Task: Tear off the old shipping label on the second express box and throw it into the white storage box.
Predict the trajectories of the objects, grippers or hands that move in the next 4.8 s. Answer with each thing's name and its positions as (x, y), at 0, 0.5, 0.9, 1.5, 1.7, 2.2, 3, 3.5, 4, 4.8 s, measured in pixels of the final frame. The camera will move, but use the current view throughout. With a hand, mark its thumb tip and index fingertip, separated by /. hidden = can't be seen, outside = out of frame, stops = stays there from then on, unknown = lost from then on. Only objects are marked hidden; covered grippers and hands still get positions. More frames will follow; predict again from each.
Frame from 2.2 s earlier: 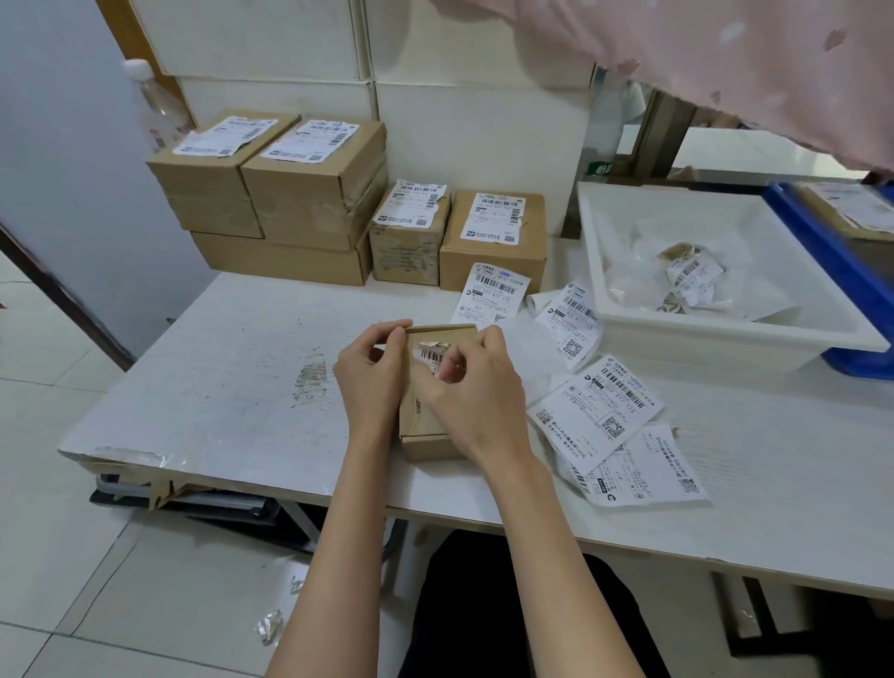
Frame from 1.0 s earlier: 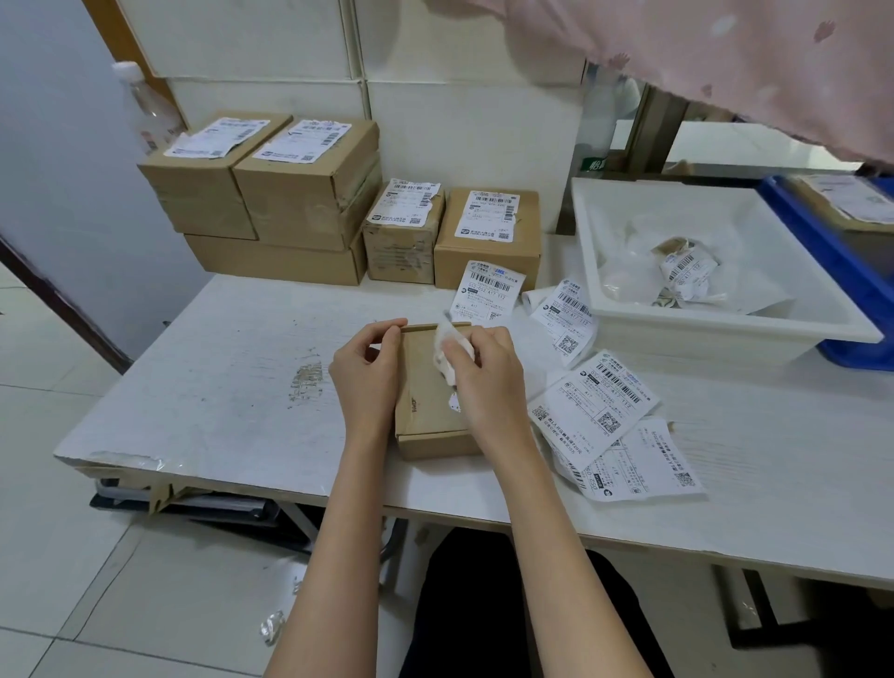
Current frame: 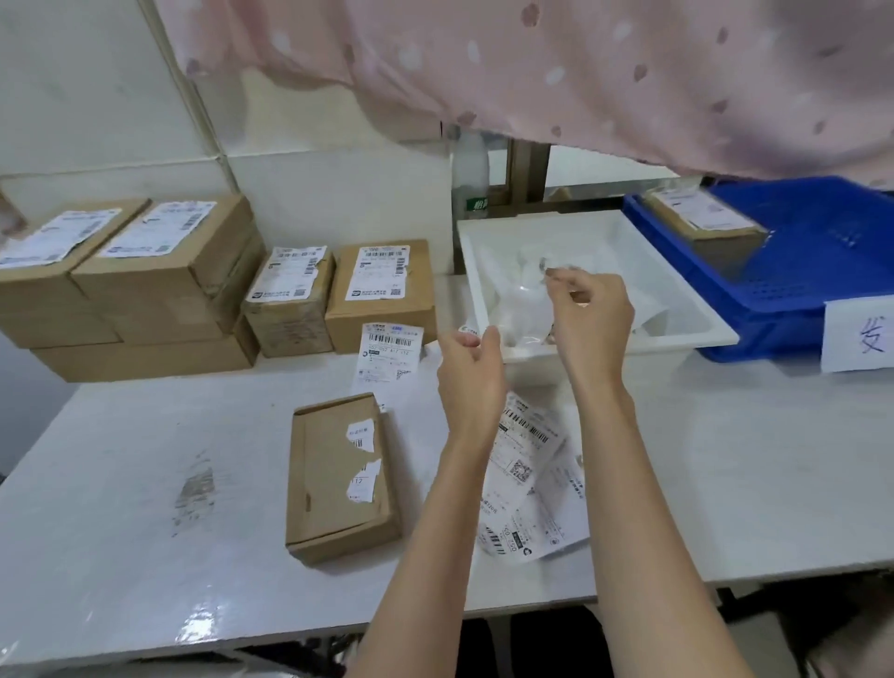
small flat cardboard box: (339, 475) (339, 475) (339, 475) (347, 471) (350, 467) (354, 464) (356, 463) (351, 461) (324, 469) (324, 469)
torn old shipping label: (562, 287) (545, 320) (539, 322) (529, 324) stops
small white label scrap: (362, 435) (362, 435) (362, 435) (362, 435) (361, 432) (356, 433) (364, 437) (373, 438) (529, 327) (515, 327)
left hand: (491, 326)/(484, 344) (495, 337)/(491, 349) (484, 333)/(466, 337) (291, 400)/(303, 374) (301, 409)/(318, 395) (300, 407)/(316, 399) (301, 408)/(315, 397) (300, 405)/(315, 395) (406, 342)/(411, 342) (502, 339)/(511, 362)
right hand: (557, 274)/(546, 267) (530, 320)/(539, 317) (518, 291)/(512, 276) (367, 427)/(361, 418) (371, 426)/(363, 422) (366, 426)/(359, 434) (364, 429)/(368, 432) (379, 430)/(374, 442) (531, 318)/(534, 311) (542, 316)/(542, 291)

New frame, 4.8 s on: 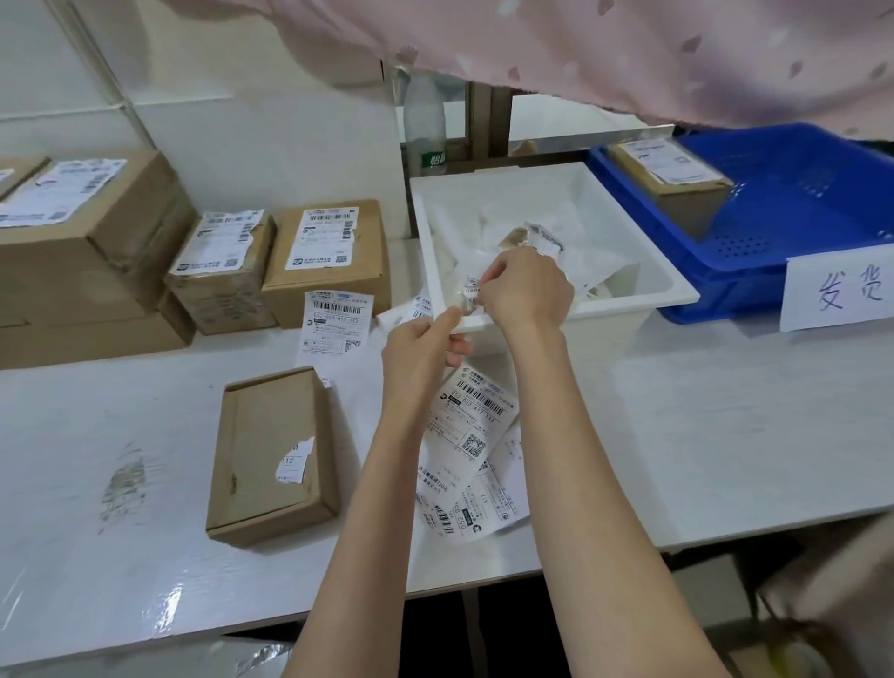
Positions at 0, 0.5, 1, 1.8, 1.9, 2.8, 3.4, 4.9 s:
small flat cardboard box: (272, 454) (272, 454) (272, 454) (302, 419) stops
small white label scrap: (295, 461) (295, 461) (295, 461) (295, 461) (295, 461) (299, 433) stops
left hand: (452, 308)/(463, 332) (453, 307)/(459, 336) (341, 269)/(343, 268) (264, 382)/(237, 368) (263, 385)/(241, 365) (268, 376)/(250, 354) stops
right hand: (498, 281)/(499, 254) (499, 278)/(497, 238) (364, 291)/(354, 283) (319, 405)/(316, 396) (329, 399)/(322, 393) (338, 407)/(324, 405) (342, 402)/(324, 406) (328, 403)/(322, 410)

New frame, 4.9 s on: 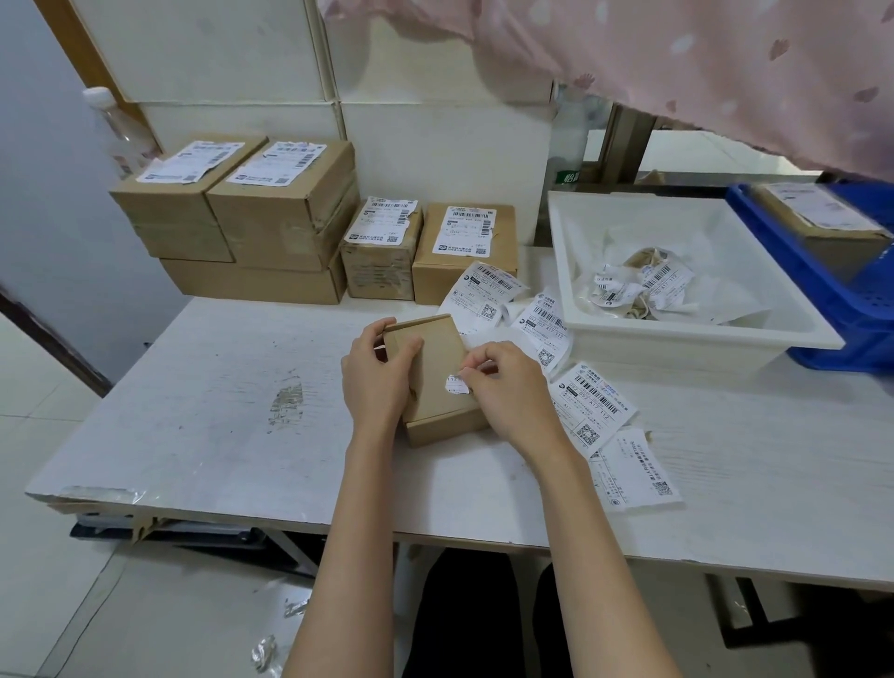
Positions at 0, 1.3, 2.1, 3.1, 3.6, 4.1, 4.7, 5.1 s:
small white label scrap: (457, 383) (461, 379) (467, 374) (629, 268) hidden hidden hidden hidden
left hand: (415, 336)/(401, 317) (414, 333)/(385, 313) (415, 336)/(372, 315) (574, 305)/(581, 323) (572, 308)/(583, 321) (572, 308)/(581, 320) (562, 315)/(565, 342) (620, 378)/(631, 388)
right hand: (463, 369)/(459, 373) (464, 368)/(468, 370) (472, 364)/(473, 365) (639, 265)/(651, 248) (616, 298)/(632, 273) (611, 300)/(634, 276) (628, 342)/(634, 345) (634, 435)/(650, 424)

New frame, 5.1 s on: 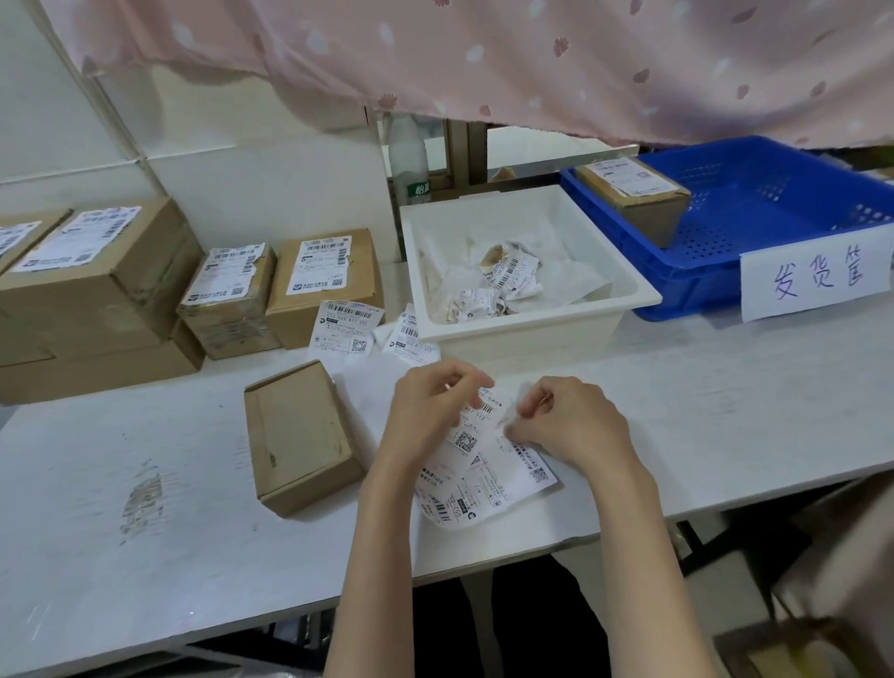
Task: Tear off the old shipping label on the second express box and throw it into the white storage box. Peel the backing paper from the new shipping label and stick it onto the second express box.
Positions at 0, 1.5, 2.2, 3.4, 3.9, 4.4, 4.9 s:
new shipping label with backing: (492, 478) (571, 397) (566, 396) (553, 398) (557, 405) (559, 417) (549, 408)
left hand: (479, 380)/(490, 388) (522, 346)/(529, 352) (528, 353)/(538, 356) (510, 343)/(513, 354) (502, 344)/(509, 356) (524, 337)/(520, 349) (497, 337)/(508, 350)
right hand: (508, 430)/(520, 415) (542, 341)/(534, 352) (542, 336)/(536, 353) (542, 341)/(532, 351) (550, 338)/(529, 356) (537, 337)/(530, 358) (531, 339)/(528, 359)

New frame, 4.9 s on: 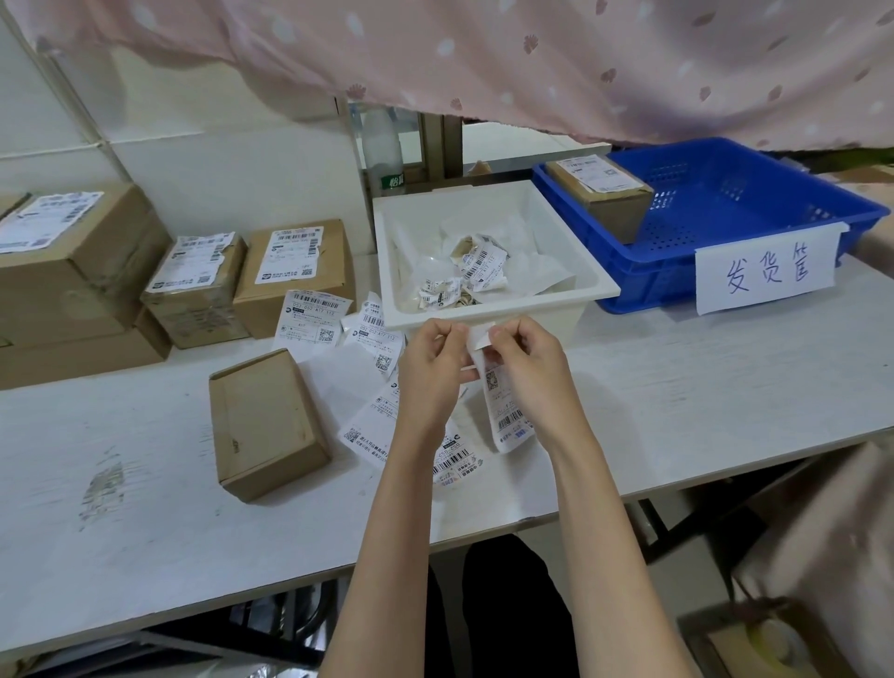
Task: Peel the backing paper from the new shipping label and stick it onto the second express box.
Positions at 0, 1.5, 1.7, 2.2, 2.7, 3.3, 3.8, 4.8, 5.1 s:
new shipping label with backing: (501, 391) (495, 382) (493, 375) (498, 375) (488, 365) (496, 353) (489, 362) (493, 352) (483, 342)
left hand: (460, 326)/(470, 339) (467, 327)/(468, 346) (459, 332)/(463, 350) (457, 330)/(459, 346) (479, 324)/(478, 337) (471, 345)/(480, 354) (471, 331)/(476, 346) (460, 320)/(460, 338) (448, 297)/(458, 332)
right hand: (493, 328)/(489, 347) (482, 334)/(488, 353) (488, 341)/(491, 356) (499, 322)/(486, 336) (494, 325)/(483, 335) (519, 324)/(508, 335) (498, 320)/(502, 345) (534, 293)/(495, 327) (493, 323)/(511, 366)

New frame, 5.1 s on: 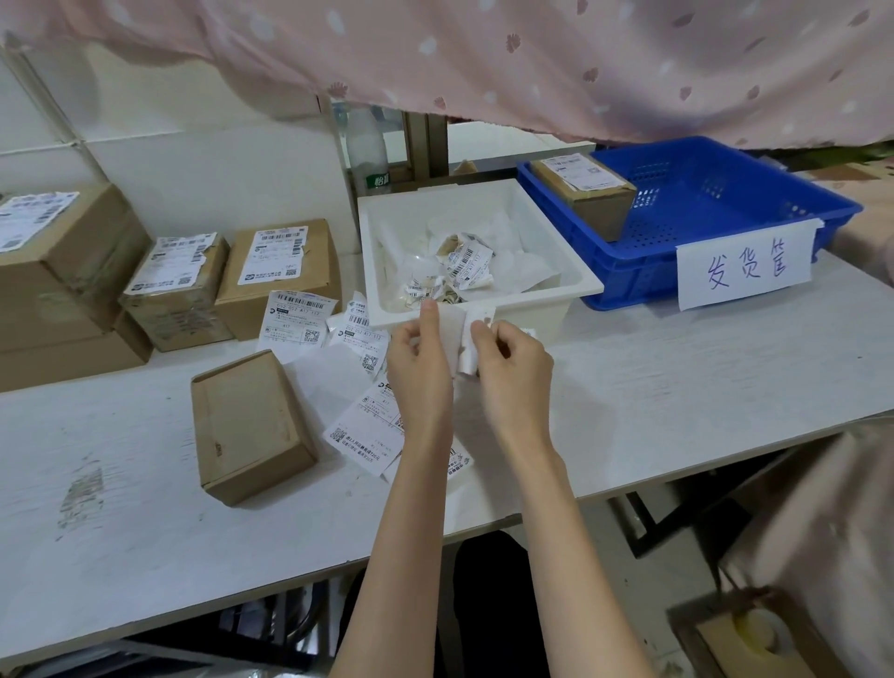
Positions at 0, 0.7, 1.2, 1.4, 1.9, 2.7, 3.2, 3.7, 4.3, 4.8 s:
new shipping label with backing: (468, 340) (476, 345) (476, 339) (471, 326) (481, 350) (483, 383) (477, 362) (480, 358) (472, 356) (478, 339)
left hand: (432, 296)/(443, 330) (442, 323)/(471, 336) (437, 308)/(453, 347) (427, 293)/(461, 329) (443, 312)/(472, 332) (465, 349)/(453, 373) (432, 321)/(431, 359) (422, 311)/(414, 355) (418, 305)/(432, 343) (470, 306)/(473, 327)
right hand: (477, 321)/(495, 364) (492, 316)/(476, 336) (525, 273)/(480, 341) (457, 324)/(478, 358) (481, 314)/(473, 332) (488, 320)/(488, 348) (478, 328)/(495, 355) (495, 323)/(506, 334) (527, 315)/(515, 316) (474, 333)/(468, 332)

